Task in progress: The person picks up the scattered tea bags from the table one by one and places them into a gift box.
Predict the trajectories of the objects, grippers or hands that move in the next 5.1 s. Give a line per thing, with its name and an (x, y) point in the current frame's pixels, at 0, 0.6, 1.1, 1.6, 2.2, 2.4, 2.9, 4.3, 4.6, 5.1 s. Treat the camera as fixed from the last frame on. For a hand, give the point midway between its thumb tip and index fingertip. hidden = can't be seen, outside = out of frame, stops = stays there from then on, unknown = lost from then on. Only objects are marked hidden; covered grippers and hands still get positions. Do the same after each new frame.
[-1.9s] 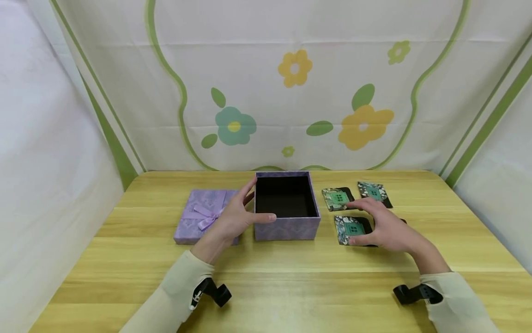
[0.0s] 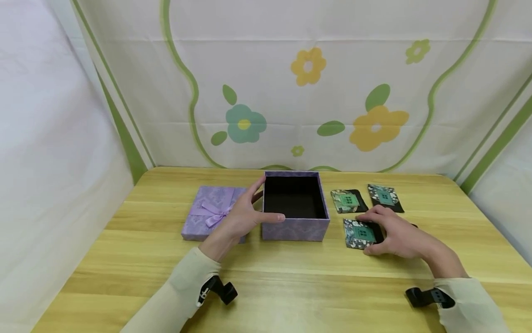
black floral tea bag with teal label: (362, 233) (362, 232) (363, 232) (360, 228) (361, 216) (360, 208) (350, 194) (305, 189) (299, 193) (295, 197)
right hand: (359, 235) (358, 236) (357, 235) (354, 231) (354, 218) (354, 211) (344, 195) (301, 190) (295, 193) (292, 198)

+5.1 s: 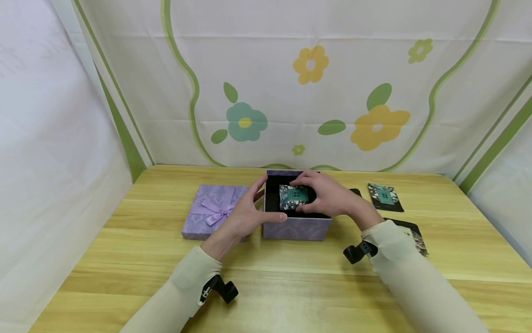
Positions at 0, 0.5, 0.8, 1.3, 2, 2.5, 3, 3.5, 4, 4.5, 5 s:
right hand: (293, 197) (294, 200) (292, 200) (299, 193) (329, 195) (363, 204) (381, 210) (393, 215) (401, 222) (404, 231) (405, 236)

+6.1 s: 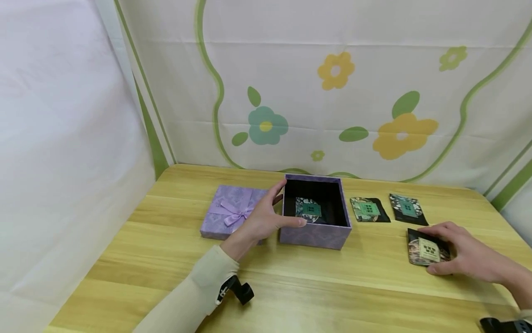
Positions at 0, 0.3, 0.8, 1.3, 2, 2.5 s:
black tea bag with cream label: (428, 249) (427, 245) (420, 232) (409, 221) (381, 202) (364, 195)
right hand: (425, 248) (424, 246) (418, 233) (405, 222) (377, 203) (360, 197)

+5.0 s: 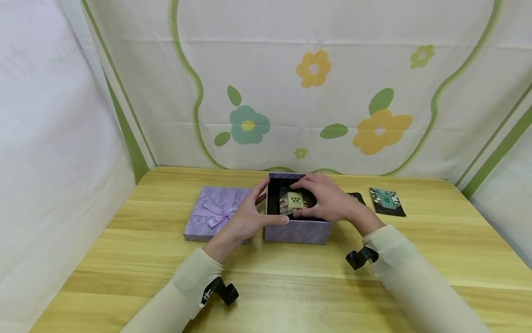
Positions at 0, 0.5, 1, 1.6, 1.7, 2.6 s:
black tea bag with cream label: (296, 201) (296, 202) (294, 211) stops
right hand: (293, 201) (293, 202) (292, 203) (316, 184) (326, 181) (348, 205)

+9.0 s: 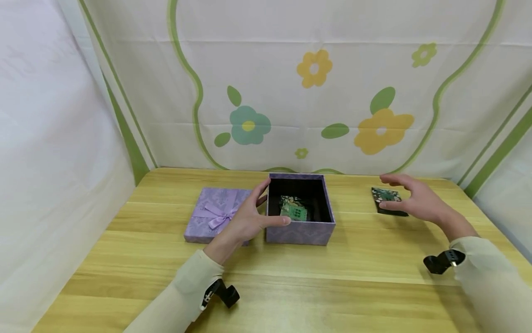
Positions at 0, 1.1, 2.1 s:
black floral tea bag with teal label: (388, 200) (387, 200) (369, 190)
right hand: (382, 191) (382, 200) (363, 192)

